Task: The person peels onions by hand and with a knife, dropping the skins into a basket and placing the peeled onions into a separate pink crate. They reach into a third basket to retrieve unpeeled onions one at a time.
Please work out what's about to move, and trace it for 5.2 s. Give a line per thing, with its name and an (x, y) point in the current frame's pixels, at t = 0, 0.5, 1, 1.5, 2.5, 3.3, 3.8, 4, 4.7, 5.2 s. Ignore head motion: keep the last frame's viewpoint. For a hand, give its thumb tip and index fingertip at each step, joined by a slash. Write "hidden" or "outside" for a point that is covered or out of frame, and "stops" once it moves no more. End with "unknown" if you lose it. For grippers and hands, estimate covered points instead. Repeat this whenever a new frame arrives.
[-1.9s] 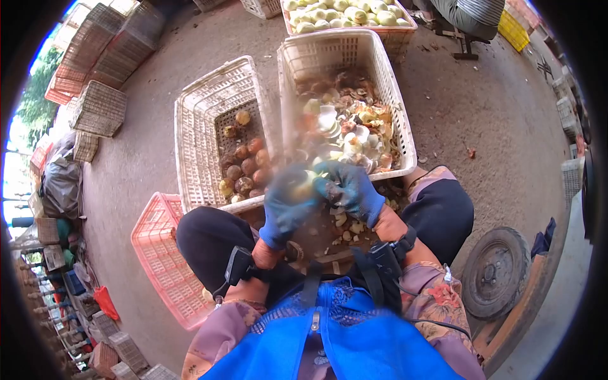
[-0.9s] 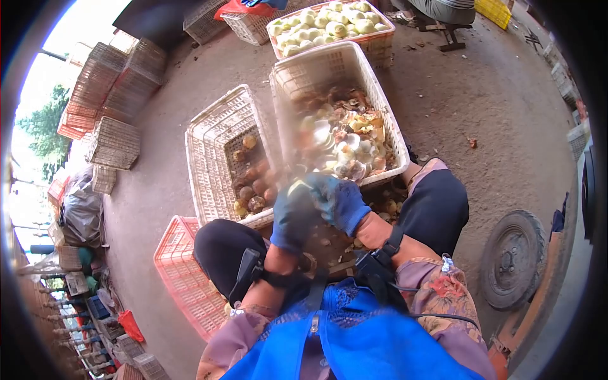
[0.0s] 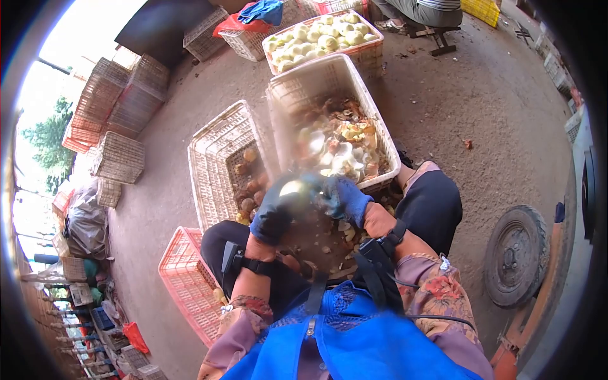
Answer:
pale peeled onion: (293, 192) (302, 190) (297, 187) (302, 198) (303, 195) (297, 188) (191, 266) (243, 313) stops
small paring knife: hidden hidden (322, 146) hidden hidden (313, 193) (304, 166) (329, 164) (338, 154) (325, 164)
left hand: (300, 199)/(300, 183) (302, 199)/(299, 179) (290, 188)/(295, 176) (301, 199)/(300, 185) (302, 198)/(305, 186) (308, 196)/(301, 182) (178, 273)/(186, 265) (189, 291)/(197, 283) (245, 202)/(244, 195) (252, 202)/(246, 197)
right hand: (315, 196)/(301, 178) (313, 181)/(308, 178) (328, 163)/(324, 150) (310, 196)/(300, 183) (312, 195)/(310, 184) (303, 195)/(301, 176) (295, 197)/(293, 175) (327, 185)/(320, 165) (340, 180)/(337, 164) (328, 181)/(324, 169)

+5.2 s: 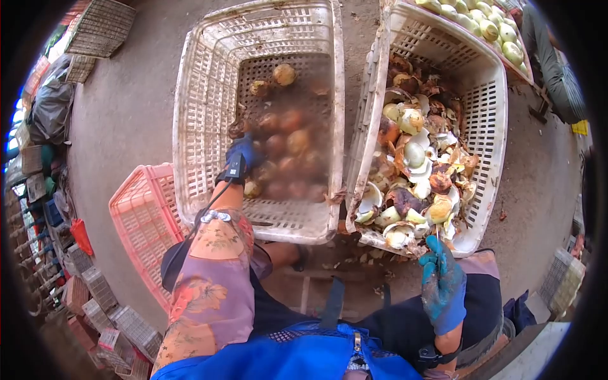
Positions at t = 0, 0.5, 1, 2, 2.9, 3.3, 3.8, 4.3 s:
yellow-brown onion: hidden (271, 98) (381, 350) (334, 328) (347, 319) (365, 296) (388, 275) (380, 316)
small paring knife: (438, 233) (425, 256) (408, 338) (347, 339) (371, 300) (395, 301) (427, 301) (461, 299)
left hand: (263, 153)/(254, 136) (247, 113)/(262, 96) (378, 355)/(396, 351) (332, 327)/(353, 313) (347, 304)/(361, 304) (348, 278)/(376, 274) (396, 282)/(395, 263) (368, 317)/(404, 300)
right hand: (430, 265)/(434, 239) (421, 285)/(423, 262) (398, 346)/(412, 336) (360, 349)/(357, 346) (382, 307)/(378, 301) (377, 295)/(386, 278) (416, 288)/(411, 279) (436, 317)/(451, 285)

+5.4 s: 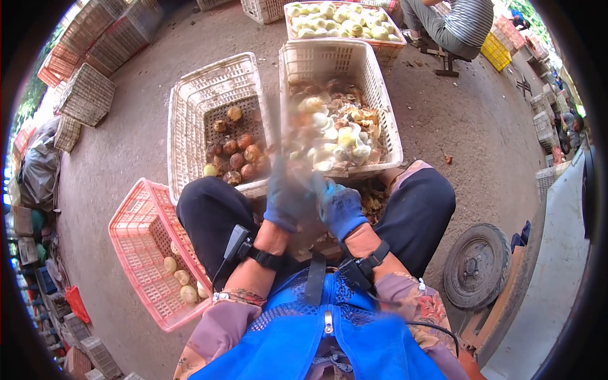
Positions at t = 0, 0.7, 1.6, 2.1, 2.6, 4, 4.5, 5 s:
yellow-brown onion: (298, 176) (299, 168) (301, 165) (308, 157) (316, 167) (320, 166) (303, 160) (312, 162)
left hand: (284, 160)/(300, 160) (293, 161)/(295, 161) (299, 155)/(296, 153) (316, 161)/(310, 149) (326, 177)/(322, 161) (323, 177)/(315, 150) (310, 166)/(303, 153) (320, 172)/(307, 152)
right hand: (322, 197)/(318, 180) (310, 189)/(312, 188) (313, 175)/(315, 173) (318, 161)/(316, 159) (330, 153)/(328, 146) (336, 179)/(335, 186) (337, 188)/(337, 190) (334, 187)/(339, 184)

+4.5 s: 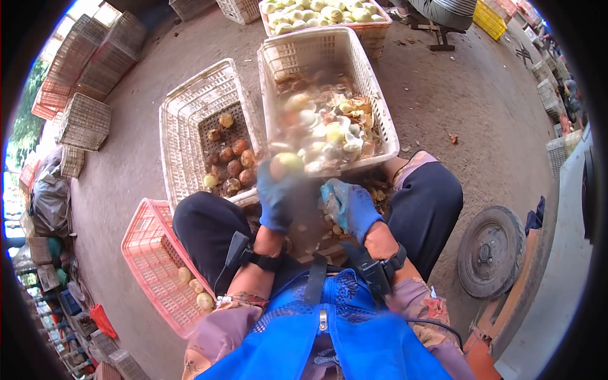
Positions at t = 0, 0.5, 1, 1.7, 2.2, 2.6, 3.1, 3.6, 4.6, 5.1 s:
yellow-brown onion: (286, 167) (294, 169) (302, 167) (301, 161) (305, 168) (301, 156) (311, 161) (307, 160) (307, 156) (314, 164)
left hand: (294, 173)/(286, 160) (304, 178)/(288, 159) (309, 176)/(295, 160) (309, 170)/(295, 157) (307, 176)/(302, 154) (307, 167)/(295, 140) (312, 176)/(303, 145) (310, 176)/(294, 140) (309, 171)/(292, 139) (320, 183)/(315, 150)
right hand: (323, 193)/(326, 193) (323, 190)/(328, 187) (321, 174)/(320, 165) (320, 164)/(320, 145) (320, 144)/(324, 125) (329, 140)/(327, 134) (314, 172)/(308, 164) (321, 161)/(317, 161) (318, 164)/(317, 164) (317, 168)/(318, 164)

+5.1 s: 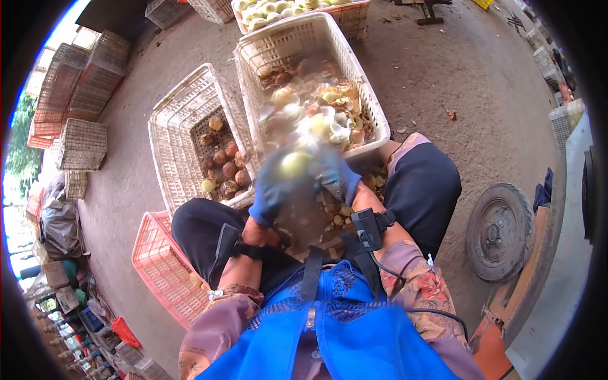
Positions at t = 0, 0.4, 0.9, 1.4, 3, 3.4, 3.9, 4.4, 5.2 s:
yellow-brown onion: (295, 164) (273, 160) (128, 239) hidden hidden hidden hidden hidden hidden
reddish-brown onion: hidden hidden hidden hidden (254, 173) (248, 185) (257, 190) (257, 184) (258, 185)
small paring knife: hidden hidden (312, 126) (294, 98) (271, 150) (274, 184) (272, 189) (274, 176) (278, 157)
left hand: (303, 184)/(294, 150) (271, 163)/(277, 151) (123, 246)/(128, 234) (134, 194)/(136, 183) (259, 187)/(244, 161) (261, 197)/(256, 182) (266, 202)/(266, 185) (269, 206)/(228, 166) (247, 199)/(255, 183)
right hand: (306, 163)/(306, 160) (301, 167)/(294, 147) (311, 155)/(310, 134) (304, 135)/(298, 110) (266, 189)/(259, 160) (288, 196)/(278, 181) (284, 201)/(275, 186) (282, 191)/(275, 181) (280, 177)/(275, 179)

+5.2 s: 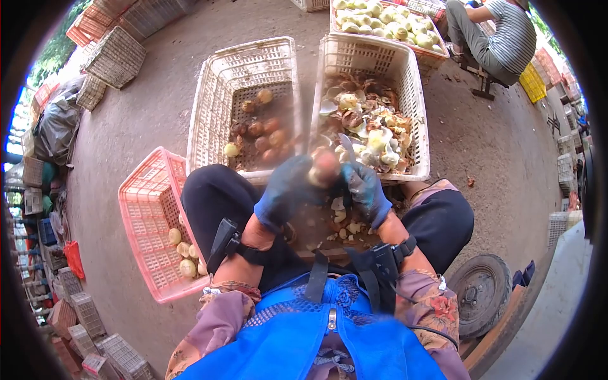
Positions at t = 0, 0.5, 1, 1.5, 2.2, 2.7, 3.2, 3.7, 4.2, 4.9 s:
reddish-brown onion: (324, 165) (308, 168) (310, 169) (307, 168) (318, 163) (320, 164) (315, 157) (321, 158) (326, 153) (338, 142)
small paring knife: (348, 149) (323, 180) (318, 179) (312, 180) hidden hidden hidden hidden hidden hidden
left hand: (310, 173)/(318, 163) (314, 163)/(315, 154) (311, 165)/(307, 160) (306, 158)/(307, 159) (316, 157)/(311, 151) (315, 155)/(311, 152) (310, 148)/(308, 147) (311, 153)/(311, 150) (331, 157)/(325, 150) (346, 152)/(342, 138)
right hand: (343, 168)/(333, 168) (338, 188)/(334, 181) (329, 194)/(330, 189) (328, 196)/(329, 189) (329, 190)/(332, 179) (325, 182)/(328, 179) (324, 186)/(326, 180) (331, 183)/(334, 180) (338, 180)/(344, 172) (364, 148)/(369, 144)

